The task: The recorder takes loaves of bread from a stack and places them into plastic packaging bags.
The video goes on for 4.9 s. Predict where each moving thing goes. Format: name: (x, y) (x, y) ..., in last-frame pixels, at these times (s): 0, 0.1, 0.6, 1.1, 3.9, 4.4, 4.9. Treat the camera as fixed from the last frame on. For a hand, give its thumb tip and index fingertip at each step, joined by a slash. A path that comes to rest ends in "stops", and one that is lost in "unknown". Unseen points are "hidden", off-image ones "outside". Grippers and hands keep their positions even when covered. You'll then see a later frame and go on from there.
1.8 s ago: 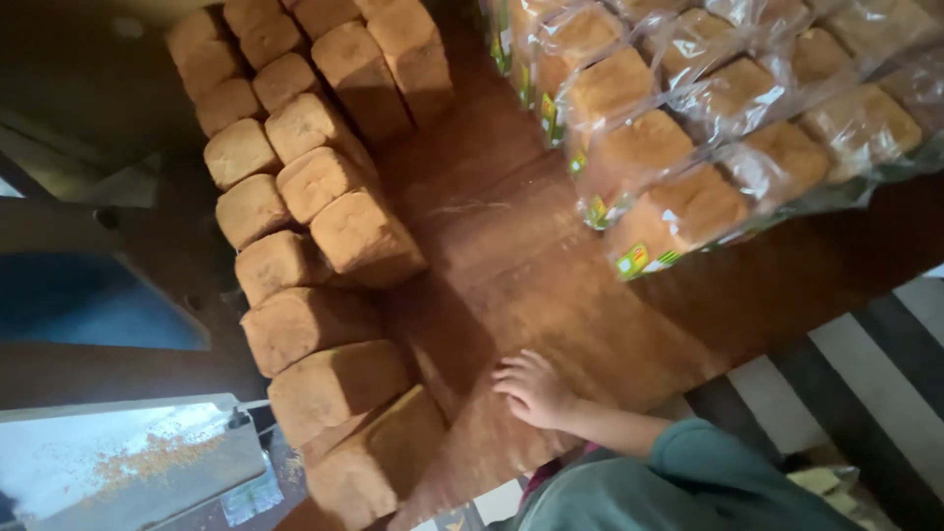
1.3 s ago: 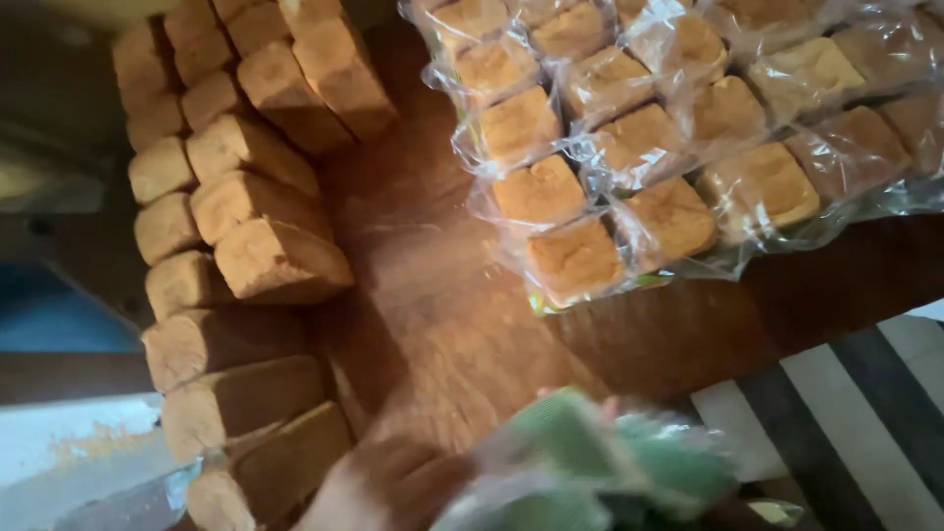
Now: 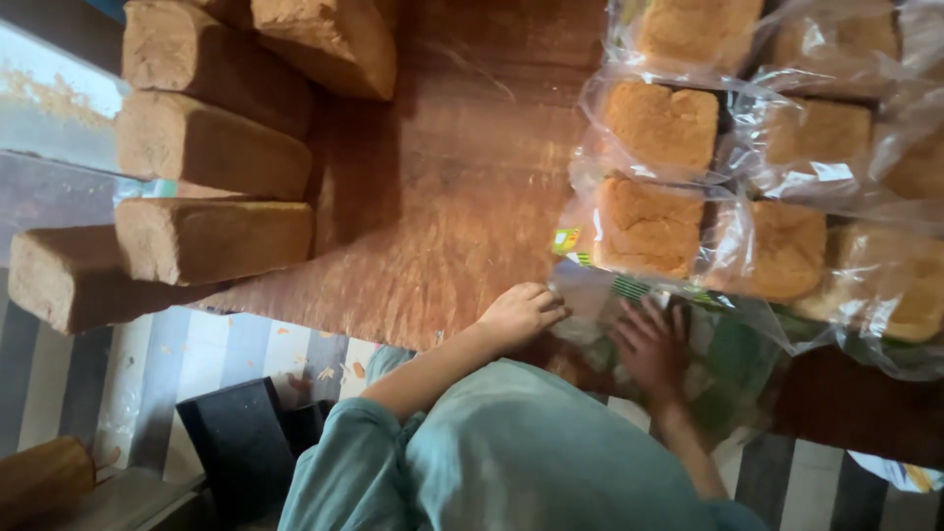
clear bread bag with green label: hidden hidden (574, 326) (555, 338) hidden hidden (500, 262)
left hand: (548, 322)/(569, 310) (551, 324)/(573, 307) (553, 321)/(560, 297) (524, 340)/(519, 304) outside outside (468, 51)/(395, 36)
right hand: (612, 332)/(620, 316) (627, 321)/(628, 314) (577, 339)/(573, 322) (549, 316)/(544, 312) unknown

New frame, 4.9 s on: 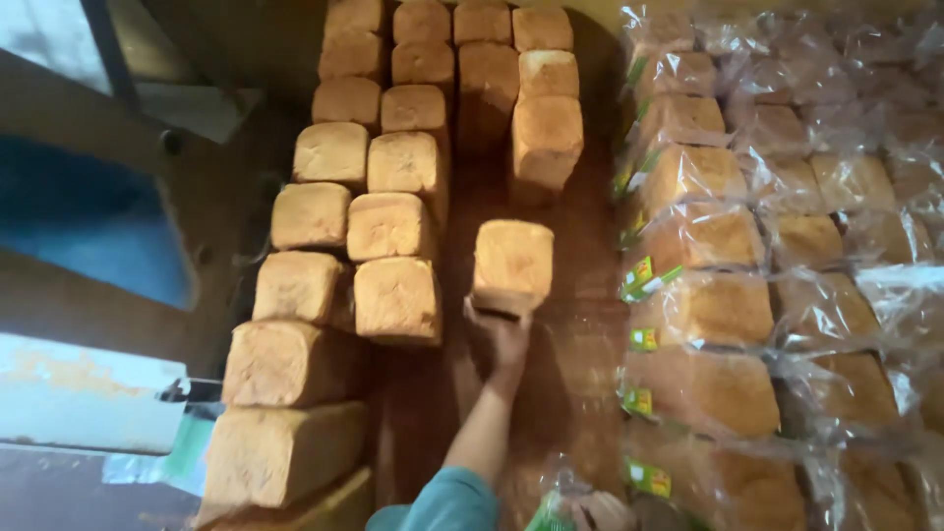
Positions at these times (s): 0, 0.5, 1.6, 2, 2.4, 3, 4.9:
golden bread loaf: (510, 268) (522, 462) outside outside outside outside hidden
clear bread bag with green label: (561, 501) outside outside outside outside outside hidden
left hand: (526, 303)/(462, 295) (547, 476)/(479, 451) outside outside outside (461, 476)/(462, 471) unknown
right hand: (571, 505)/(572, 504) outside outside outside outside (562, 474)/(552, 473) unknown

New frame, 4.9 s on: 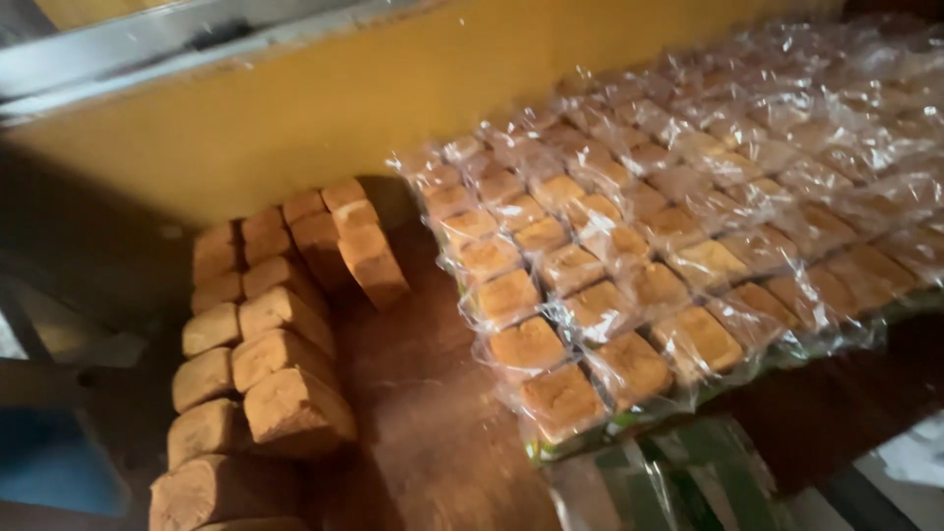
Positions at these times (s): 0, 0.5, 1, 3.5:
golden bread loaf: hidden hidden outside (421, 222)
clear bread bag with green label: hidden hidden outside (434, 240)

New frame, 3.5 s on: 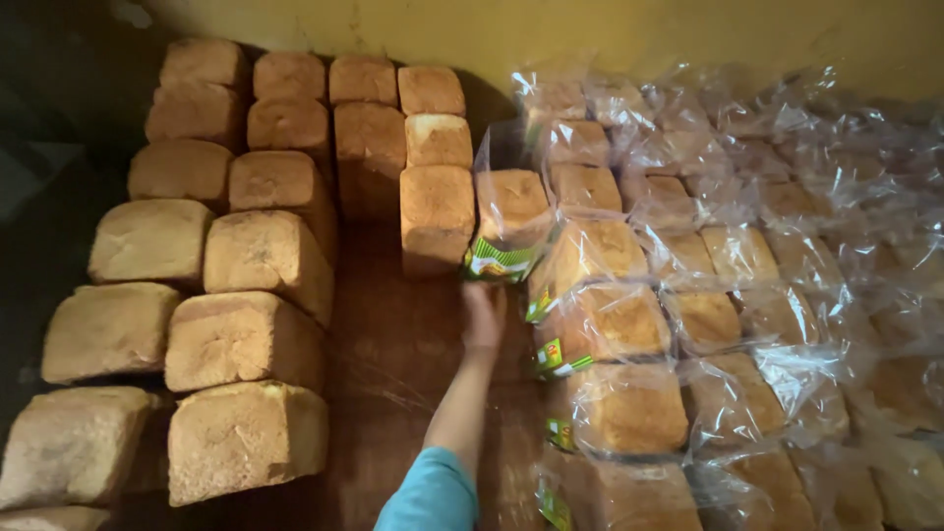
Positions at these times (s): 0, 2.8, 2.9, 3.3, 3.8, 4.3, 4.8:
golden bread loaf: (512, 215) (538, 264) stops
golden bread loaf: (437, 214) (452, 209) (455, 206) (434, 312) outside outside outside
clear bread bag with green label: (507, 236) (498, 168) stops
left hand: (496, 289)/(479, 283) (477, 255)/(405, 251) (476, 253)/(407, 248) (459, 356)/(396, 345) outside outside outside

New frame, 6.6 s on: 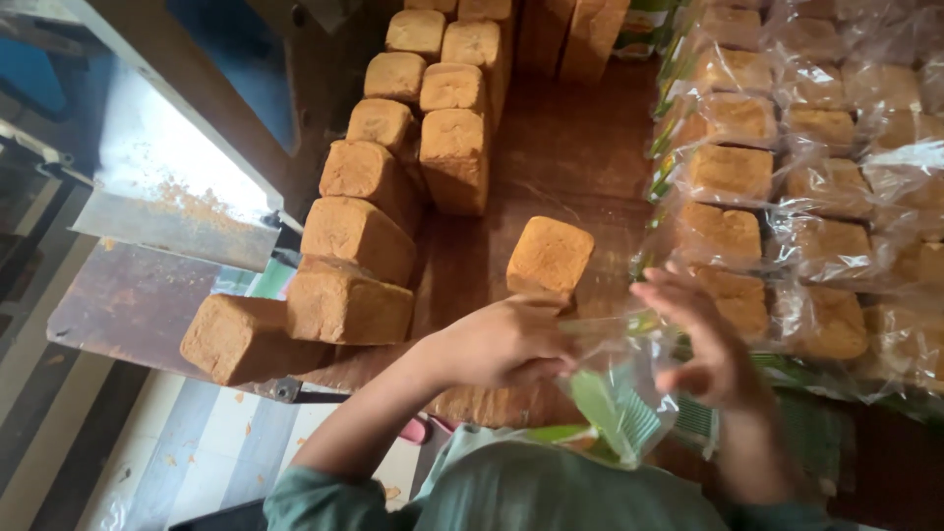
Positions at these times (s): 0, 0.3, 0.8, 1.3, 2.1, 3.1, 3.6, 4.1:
golden bread loaf: (549, 261) (549, 261) (549, 261) (549, 261) (549, 261) hidden hidden (559, 338)
clear bread bag with green label: (617, 395) (558, 397) (539, 345) (535, 276) (531, 280) hidden hidden (555, 309)
left hand: (561, 376)/(568, 363) (558, 377)/(559, 356) (523, 262)/(525, 270) (517, 220)/(520, 221) (523, 267)/(525, 256) unknown
right hand: (659, 357)/(649, 302) (603, 377)/(601, 360) (603, 278)/(593, 281) (598, 240)/(590, 245) (573, 301)/(571, 294) unknown

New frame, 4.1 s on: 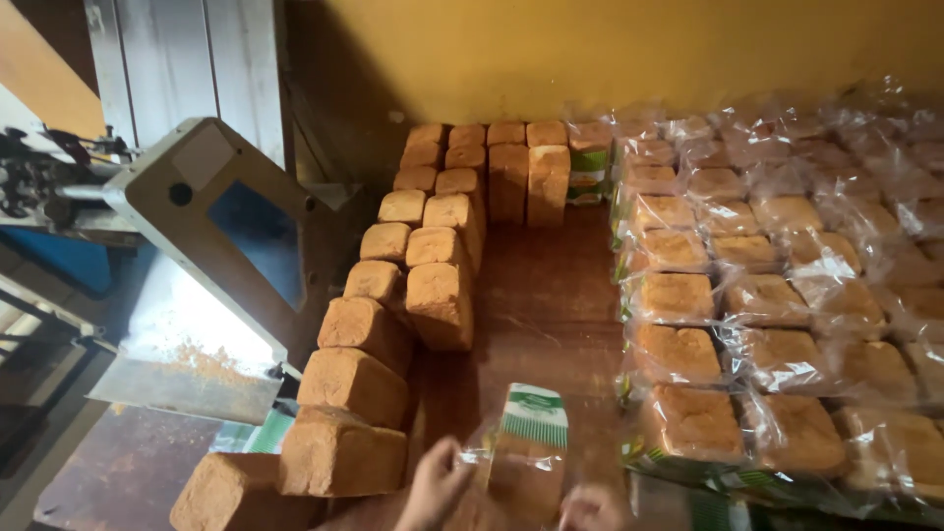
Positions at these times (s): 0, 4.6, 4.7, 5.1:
golden bread loaf: (525, 475) (605, 152) (605, 152) hidden
pale-topped bread loaf: (547, 183) (561, 241) (563, 258) (557, 377)
clear bread bag with green label: (528, 442) (605, 164) (605, 164) hidden
left hand: (475, 459)/(466, 464) (574, 296)/(528, 277) (574, 316)/(528, 292) (564, 428)/(529, 389)

